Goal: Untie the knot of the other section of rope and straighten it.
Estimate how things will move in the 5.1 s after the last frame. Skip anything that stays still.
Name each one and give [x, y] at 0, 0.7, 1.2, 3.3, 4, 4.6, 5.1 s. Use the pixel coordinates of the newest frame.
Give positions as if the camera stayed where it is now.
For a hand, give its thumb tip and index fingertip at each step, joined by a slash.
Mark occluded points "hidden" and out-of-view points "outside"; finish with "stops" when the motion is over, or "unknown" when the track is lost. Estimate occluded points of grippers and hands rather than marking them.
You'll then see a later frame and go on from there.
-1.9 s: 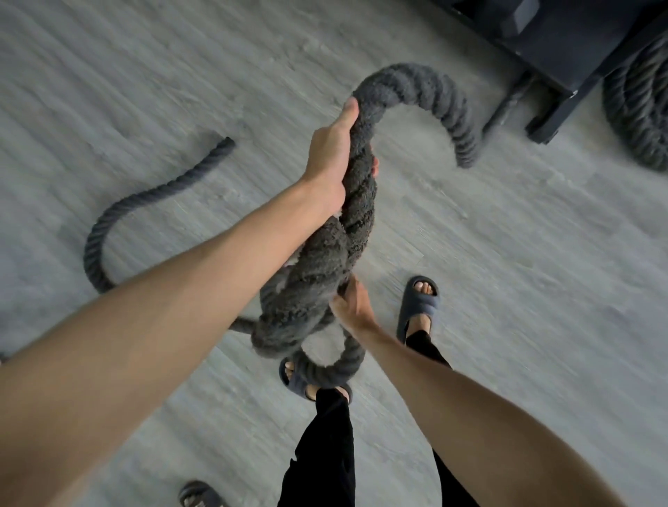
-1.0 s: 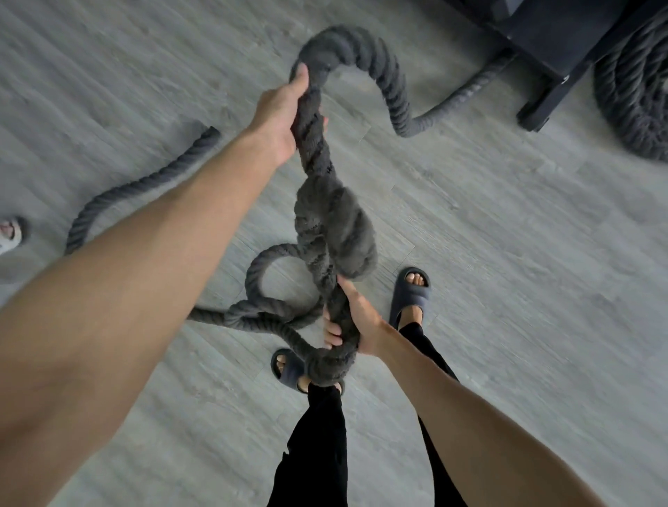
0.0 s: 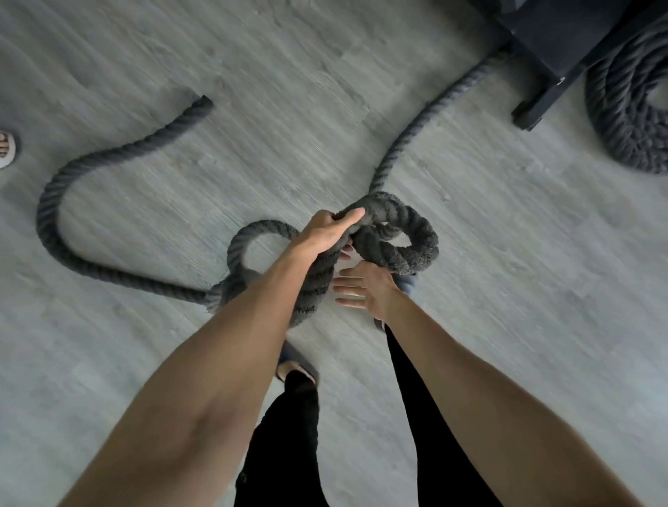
thick dark gray battle rope: [329, 256] [290, 345] [319, 451] outside outside outside outside
left hand: [366, 209]/[353, 238] [285, 399]/[271, 376] [301, 475]/[289, 468] outside outside outside outside
right hand: [353, 272]/[338, 279] [298, 350]/[287, 364] [324, 465]/[325, 460] outside outside outside outside

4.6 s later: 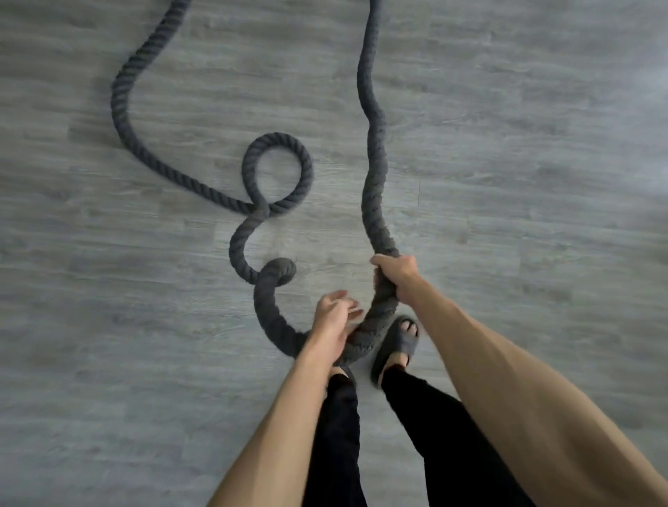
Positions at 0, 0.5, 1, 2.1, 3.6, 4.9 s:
thick dark gray battle rope: [371, 326] [381, 362] [309, 491] [324, 503] outside outside
left hand: [355, 300]/[359, 294] [360, 355]/[330, 410] [358, 408]/[370, 420] outside outside outside
right hand: [369, 264]/[375, 269] [405, 263]/[403, 266] [345, 368]/[353, 371] [317, 467]/[319, 459] outside outside

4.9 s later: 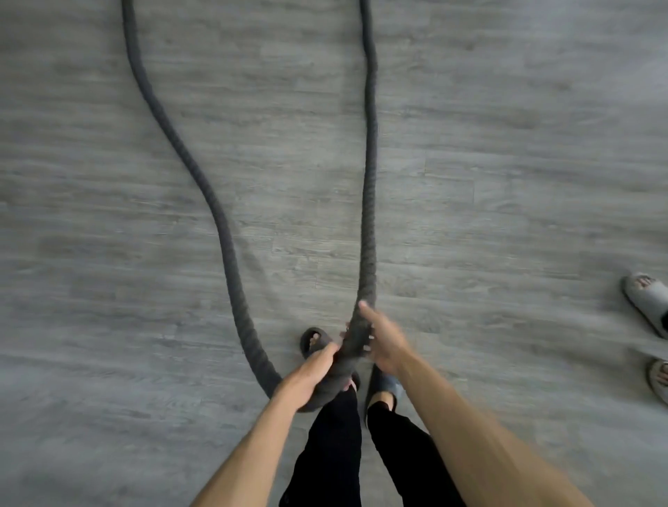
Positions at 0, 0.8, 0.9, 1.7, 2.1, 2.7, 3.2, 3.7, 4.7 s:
thick dark gray battle rope: [339, 371] [375, 302] [375, 302] [375, 302] [375, 302] [190, 161] [207, 149] [270, 144] [375, 388]
left hand: [343, 344]/[357, 364] [272, 372]/[285, 370] [235, 379]/[247, 377] [36, 204]/[51, 210] [82, 106]/[92, 112] [175, 164]/[189, 153] [191, 148]/[188, 142] [252, 153]/[253, 168] [355, 414]/[354, 410]
right hand: [356, 313]/[353, 323] [319, 351]/[316, 354] [283, 347]/[282, 349] [112, 192]/[124, 205] [120, 127]/[128, 137] [176, 167]/[176, 174] [170, 177]/[161, 180] [236, 225]/[243, 219] outside

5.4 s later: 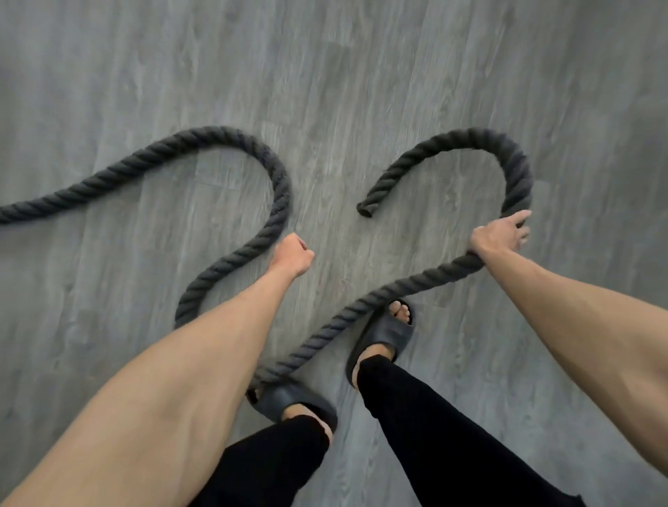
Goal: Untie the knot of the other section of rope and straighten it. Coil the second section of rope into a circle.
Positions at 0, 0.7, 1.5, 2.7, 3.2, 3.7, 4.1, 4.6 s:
thick dark gray battle rope: [266, 238] [272, 235] [274, 349] [478, 271] [478, 254] [480, 251] [475, 249] [462, 235]
left hand: [309, 253]/[305, 251] [267, 262]/[246, 248] [219, 304]/[211, 300] [404, 182]/[383, 171] [412, 169]/[391, 181] [422, 166]/[435, 189] [440, 173]/[403, 146] [437, 172]/[388, 165]
right hand: [481, 231]/[520, 217] [311, 350]/[310, 325] [331, 289]/[335, 279] [464, 146]/[457, 126] [422, 155]/[419, 116] [442, 180]/[416, 127] [443, 172]/[406, 144] [452, 148]/[454, 113]

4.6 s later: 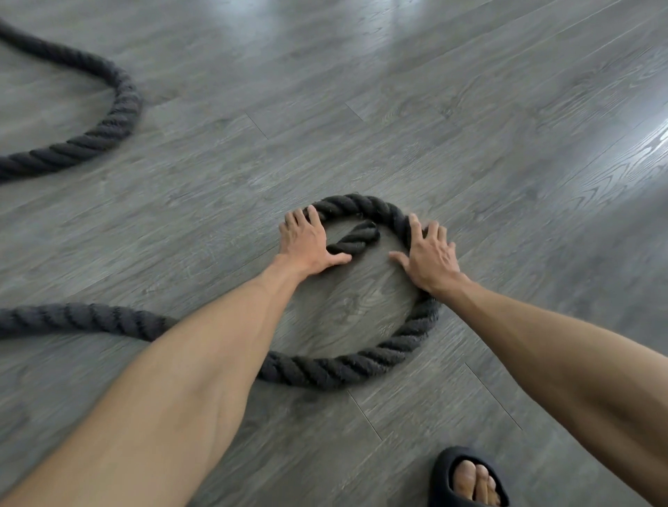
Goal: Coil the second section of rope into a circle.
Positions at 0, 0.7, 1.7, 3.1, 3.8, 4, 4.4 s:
thick dark gray battle rope: [334, 371] [351, 273] [306, 286] [264, 341] [234, 328] stops
left hand: [352, 259]/[305, 211] [345, 246]/[305, 229] [286, 257]/[246, 228] [235, 301]/[199, 264] [191, 309]/[123, 305] [196, 302]/[134, 253] [196, 283]/[171, 229]
right hand: [388, 251]/[413, 216] [349, 242]/[381, 210] [317, 248]/[348, 220] [269, 281]/[239, 240] [277, 284]/[278, 228] [277, 279]/[266, 225] [258, 270]/[235, 219]

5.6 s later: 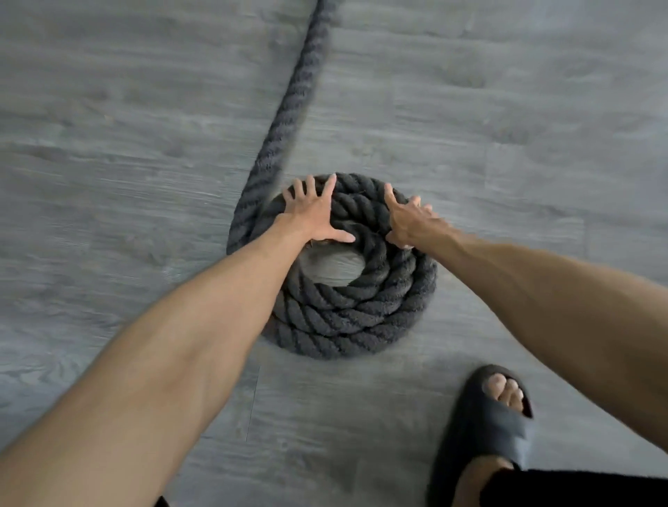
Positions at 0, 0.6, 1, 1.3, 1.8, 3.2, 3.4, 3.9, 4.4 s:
thick dark gray battle rope: [336, 293] [353, 249] [381, 227] [397, 197] [388, 135] [370, 14] [375, 6] [380, 7] outside
left hand: [351, 236]/[327, 173] [352, 185]/[309, 149] [353, 172]/[325, 141] [372, 157]/[340, 139] [389, 84]/[364, 63] outside outside outside outside
right hand: [397, 232]/[386, 181] [372, 217]/[417, 170] [409, 185]/[427, 127] [427, 145]/[439, 83] [420, 101]/[432, 53] outside outside outside outside

